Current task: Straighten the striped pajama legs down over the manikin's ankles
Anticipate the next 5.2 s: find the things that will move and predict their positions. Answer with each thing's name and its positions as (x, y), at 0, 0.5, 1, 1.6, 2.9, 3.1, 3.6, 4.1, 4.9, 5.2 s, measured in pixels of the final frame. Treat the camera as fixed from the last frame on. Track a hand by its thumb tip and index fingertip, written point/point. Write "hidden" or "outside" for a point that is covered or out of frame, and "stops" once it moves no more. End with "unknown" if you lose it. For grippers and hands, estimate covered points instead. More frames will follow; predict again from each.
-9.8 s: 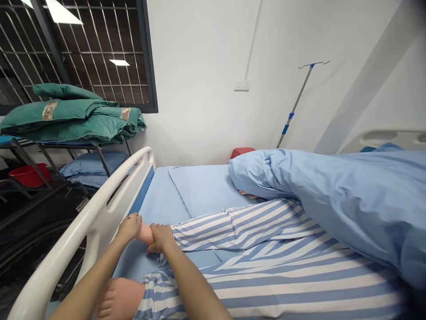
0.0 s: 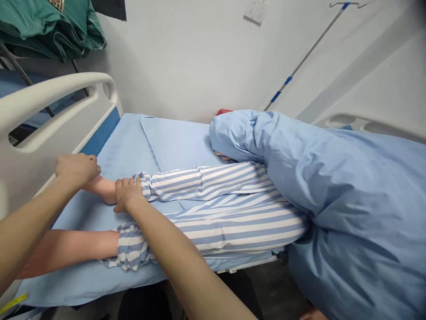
manikin foot: (50, 252) (50, 252) (50, 252) (50, 252) (46, 262) (39, 265) (50, 256) (52, 256) (46, 260) (59, 255)
right hand: (113, 208)/(117, 184) (116, 210)/(117, 183) (116, 210)/(118, 184) (111, 212)/(112, 184) (91, 268)/(84, 233) (90, 268)/(83, 234) (89, 269)/(85, 232) stops

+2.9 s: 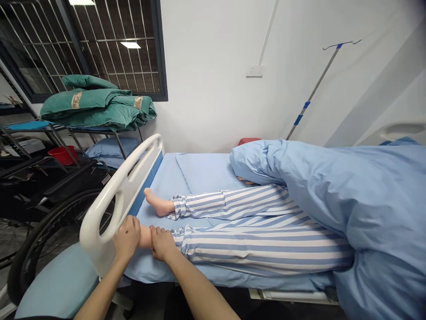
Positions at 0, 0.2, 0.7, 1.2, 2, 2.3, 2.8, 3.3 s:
left hand: (136, 219)/(133, 221) (137, 223)/(131, 224) (142, 216)/(140, 220) (144, 217)/(141, 219) (138, 218)/(136, 222) (146, 219)/(143, 223) (145, 219)/(143, 222) (140, 217)/(141, 220)

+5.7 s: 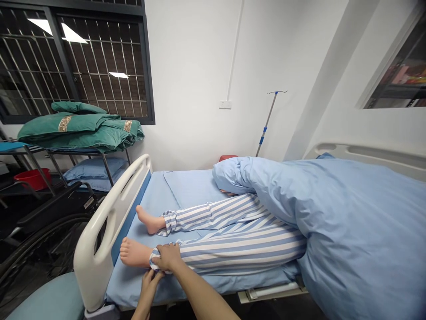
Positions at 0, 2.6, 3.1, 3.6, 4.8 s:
left hand: (164, 266)/(162, 268) (173, 223)/(171, 226) (159, 219)/(159, 224) (158, 221)/(156, 227) (155, 223)/(156, 228)
right hand: (151, 259)/(158, 250) (171, 249)/(176, 246) (171, 248)/(176, 247) (166, 224)/(165, 222) (155, 213)/(158, 218)

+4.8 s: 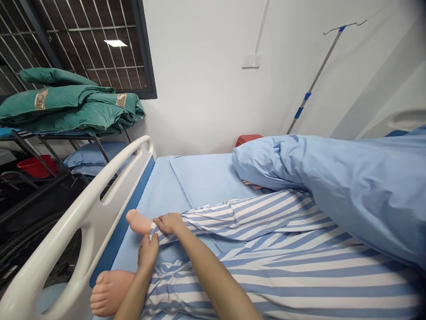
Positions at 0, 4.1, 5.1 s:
left hand: (155, 233)/(156, 237) (207, 211)/(204, 209) (193, 203)/(190, 206)
right hand: (155, 219)/(160, 223) (211, 309)/(205, 273) (140, 226)/(135, 224)

